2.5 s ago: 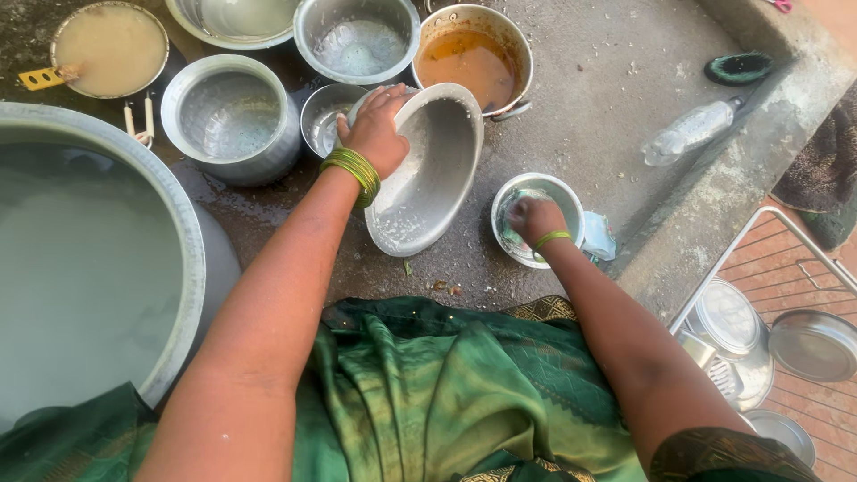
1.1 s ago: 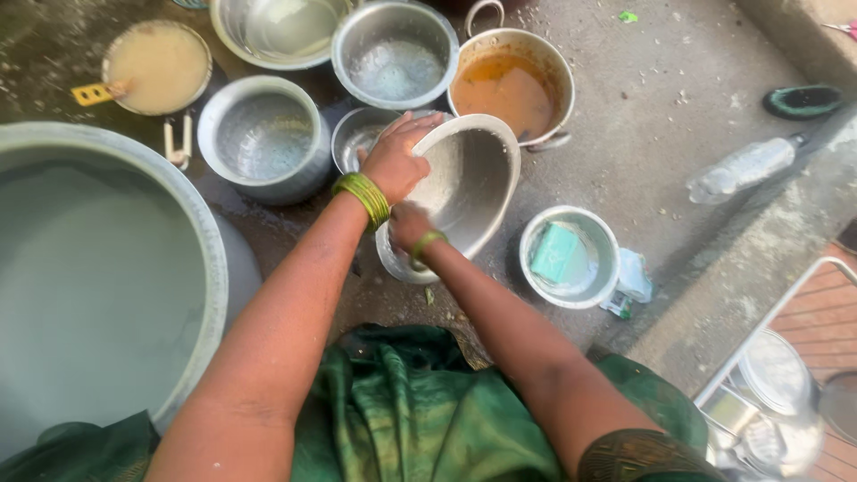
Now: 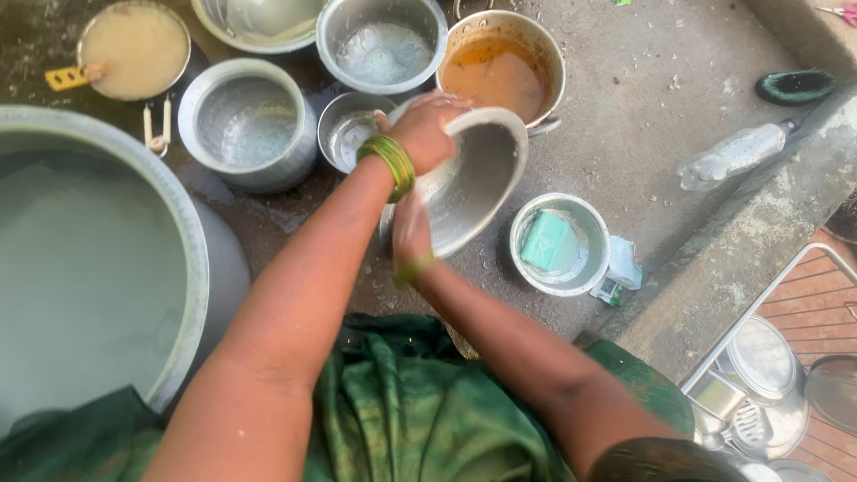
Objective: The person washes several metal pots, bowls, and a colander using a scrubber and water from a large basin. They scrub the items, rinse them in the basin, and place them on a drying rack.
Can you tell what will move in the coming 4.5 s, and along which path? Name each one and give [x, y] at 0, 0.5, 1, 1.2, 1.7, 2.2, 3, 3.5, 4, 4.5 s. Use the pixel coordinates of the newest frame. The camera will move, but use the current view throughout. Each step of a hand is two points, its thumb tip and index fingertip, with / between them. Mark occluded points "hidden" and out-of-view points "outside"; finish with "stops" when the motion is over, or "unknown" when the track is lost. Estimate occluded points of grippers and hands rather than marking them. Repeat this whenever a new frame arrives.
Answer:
wide-rimmed aluminium pot: [458, 181] [451, 176] [452, 182] [454, 183] [459, 181] [457, 184] [452, 181] [437, 179] [447, 167] [456, 176]
pink and dark scrubber: hidden [405, 239] [467, 208] [466, 206] [450, 203] [468, 187] [448, 229] [467, 162] [419, 239] [405, 241]
left hand: [450, 138]/[471, 100] [439, 141]/[450, 106] [449, 147]/[462, 109] [448, 145]/[462, 108] [450, 144]/[464, 107] [456, 146]/[472, 108] [444, 139]/[465, 103] [429, 139]/[452, 101] [430, 125]/[446, 96] [425, 148]/[420, 106]
right hand: [400, 222]/[398, 212] [406, 256]/[402, 217] [466, 206]/[477, 205] [476, 188]/[494, 182] [465, 203]/[454, 192] [473, 180]/[468, 172] [445, 218]/[442, 207] [440, 209]/[453, 182] [398, 248]/[412, 218] [411, 259]/[400, 223]

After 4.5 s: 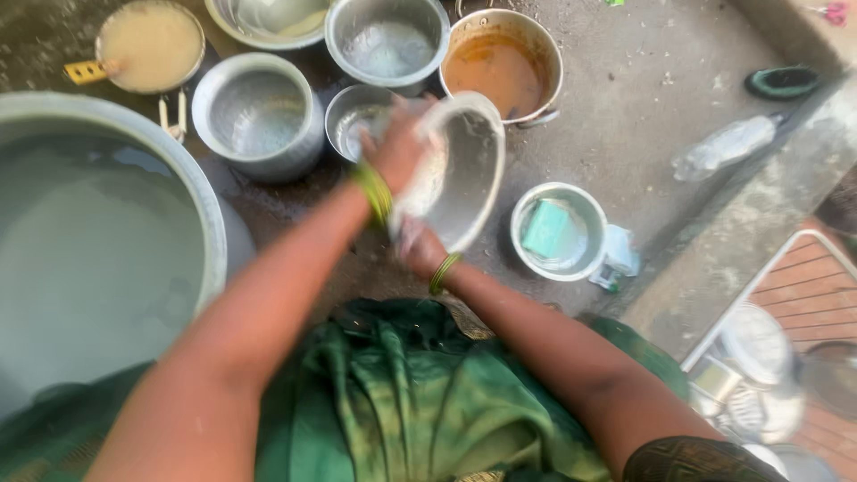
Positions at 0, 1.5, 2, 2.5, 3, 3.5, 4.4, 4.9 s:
wide-rimmed aluminium pot: [453, 174] [434, 184] [442, 188] [435, 189] [449, 197] [445, 189] [440, 190] [445, 200]
pink and dark scrubber: [404, 238] [399, 234] [401, 258] [395, 240] [389, 223] [384, 208] [448, 169] [433, 216]
left hand: [423, 148]/[419, 109] [417, 145]/[421, 105] [435, 142]/[437, 122] [433, 137]/[442, 119] [447, 155]/[458, 135] [432, 135]/[442, 118] [426, 152]/[436, 133] [446, 151]/[456, 129]
right hand: [410, 256]/[399, 221] [398, 238]/[394, 228] [390, 241]/[397, 219] [389, 186]/[407, 169] [378, 201]/[386, 188] [405, 169]/[408, 174] [415, 187]/[418, 182] [426, 214]/[434, 219]

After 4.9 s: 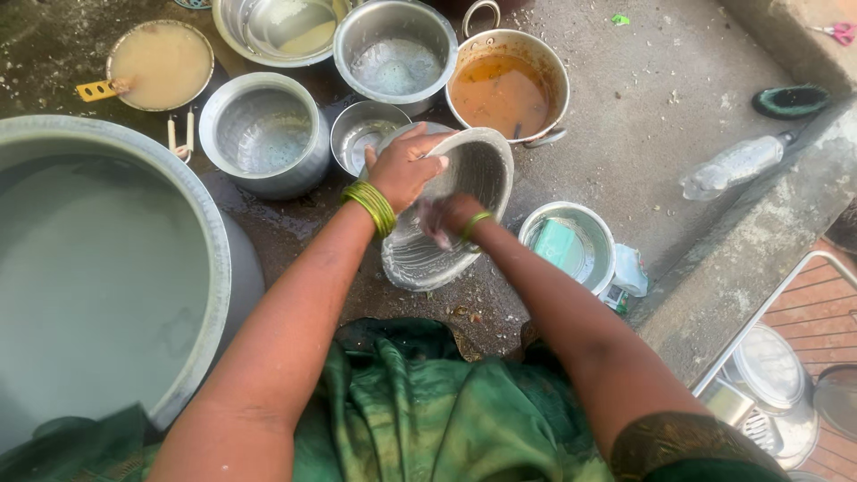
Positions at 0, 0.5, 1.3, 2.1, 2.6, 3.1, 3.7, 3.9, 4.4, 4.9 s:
wide-rimmed aluminium pot: [443, 209] [438, 208] [448, 203] [442, 200] [442, 189] [453, 191] [452, 183] [451, 184] [459, 178] [448, 208]
pink and dark scrubber: [433, 221] [406, 236] [422, 252] [461, 208] [427, 267] [428, 262] [428, 255] [414, 251] [425, 248] [475, 186]
left hand: [444, 159]/[455, 136] [456, 162]/[465, 141] [451, 152]/[460, 131] [445, 160]/[465, 128] [424, 138]/[434, 109] [432, 151]/[427, 81] [427, 154]/[410, 93] [437, 152]/[432, 111] [439, 145]/[439, 111] [423, 151]/[424, 132]
right hand: [426, 219]/[434, 223] [403, 241]/[408, 232] [411, 244]/[416, 233] [435, 234]/[443, 215] [401, 268]/[407, 239] [405, 246]/[409, 231] [414, 255]/[417, 237] [413, 262]/[408, 242] [412, 259]/[411, 238] [455, 194]/[450, 181]

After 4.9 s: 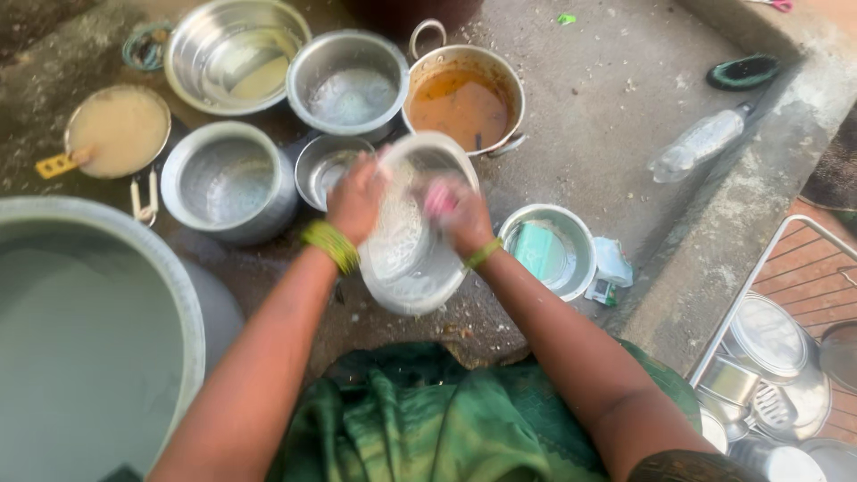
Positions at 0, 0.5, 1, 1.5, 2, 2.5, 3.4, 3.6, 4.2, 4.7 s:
wide-rimmed aluminium pot: [418, 224] [412, 228] [416, 246] [428, 238] [417, 232] [415, 252] [416, 247] [422, 245] stops
pink and dark scrubber: [439, 199] [467, 168] [460, 166] [479, 167] [472, 159] [430, 170] [437, 226] [422, 236] [369, 270] [376, 274]
left hand: [384, 172]/[384, 153] [400, 212]/[407, 165] [388, 221]/[390, 180] [390, 220]/[381, 156] [390, 218]/[391, 166] [386, 216]/[382, 168] [389, 209]/[388, 177] [399, 209]/[392, 175] [401, 201]/[391, 172] [407, 202]/[401, 179]
right hand: [420, 210]/[414, 198] [464, 144]/[461, 138] [458, 163]/[459, 160] [464, 146]/[459, 153] [461, 144]/[457, 140] [445, 163]/[441, 156] [413, 280]/[414, 246] [359, 259]/[368, 221] [370, 260]/[373, 250] [379, 229]/[378, 218]

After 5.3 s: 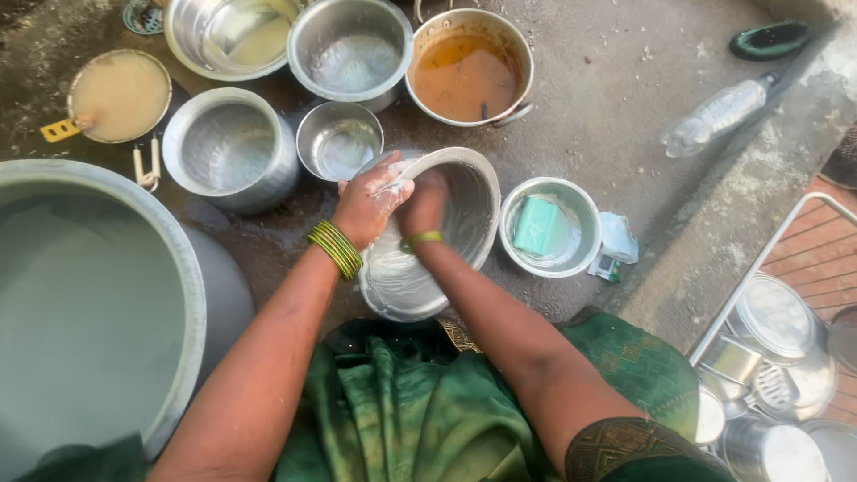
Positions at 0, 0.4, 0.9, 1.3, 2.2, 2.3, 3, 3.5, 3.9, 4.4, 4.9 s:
wide-rimmed aluminium pot: [430, 233] [433, 252] [415, 227] [445, 256] [378, 142] [421, 155] [502, 196] [420, 156] [401, 223] [424, 230] [424, 230]
pink and dark scrubber: [392, 271] [399, 274] [526, 176] [509, 185] hidden hidden hidden [449, 258] [480, 235] [510, 212] [513, 208]
steel colander bowl: [234, 29] [234, 29] [234, 29] [234, 29] [234, 29] [234, 29] [234, 29] [234, 29] [234, 29] [234, 29] [239, 52]
left hand: [412, 192]/[406, 177] [423, 210]/[418, 183] [403, 192]/[388, 194] [422, 228]/[408, 223] [339, 187]/[361, 180] [401, 191]/[402, 192] [445, 201]/[427, 195] [443, 218]/[424, 209] [448, 274]/[447, 268] [251, 73]/[238, 60] [220, 68]/[222, 72]
right hand: [400, 201]/[404, 188] [401, 228]/[402, 215] [488, 194]/[477, 175] [475, 165]/[465, 174] [411, 232]/[419, 195] [429, 223]/[422, 200] [524, 170]/[487, 153] [469, 204]/[435, 207] [493, 209]/[475, 213] [516, 185]/[503, 187] [516, 185]/[499, 188]

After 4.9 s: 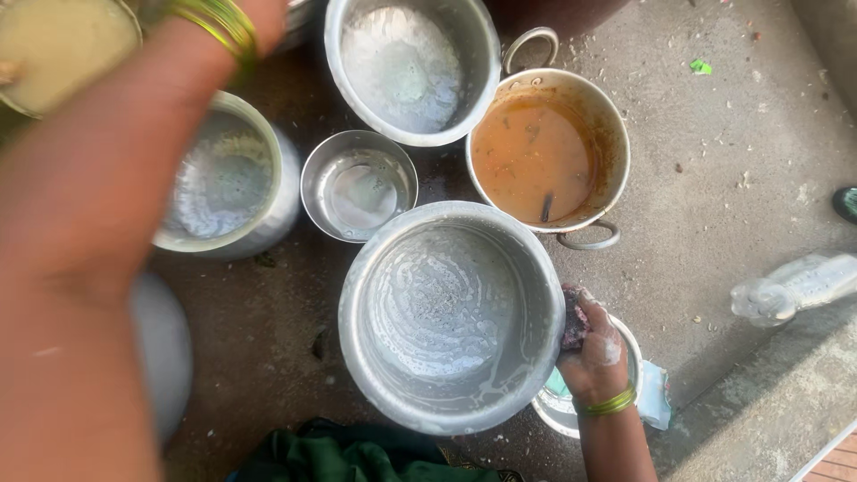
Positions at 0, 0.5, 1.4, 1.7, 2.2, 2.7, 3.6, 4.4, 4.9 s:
pink and dark scrubber: [573, 321] [611, 337] [657, 432] outside [786, 381] [649, 213] [564, 429] [645, 179] [445, 337]
steel colander bowl: [292, 16] outside hidden hidden hidden hidden outside outside outside
left hand: [256, 12]/[255, 16] outside [252, 229]/[317, 208] [392, 323]/[388, 279] outside/[433, 470] [442, 393]/[422, 360] [392, 291]/[462, 273] [452, 310]/[439, 236] [446, 336]/[456, 265]
right hand: [587, 296]/[563, 288] [666, 304]/[623, 296] [591, 446]/[656, 268] outside/[467, 415] [779, 337]/[726, 311] [686, 167]/[637, 193] [522, 410]/[559, 387] [580, 225]/[594, 192] [544, 317]/[540, 234]

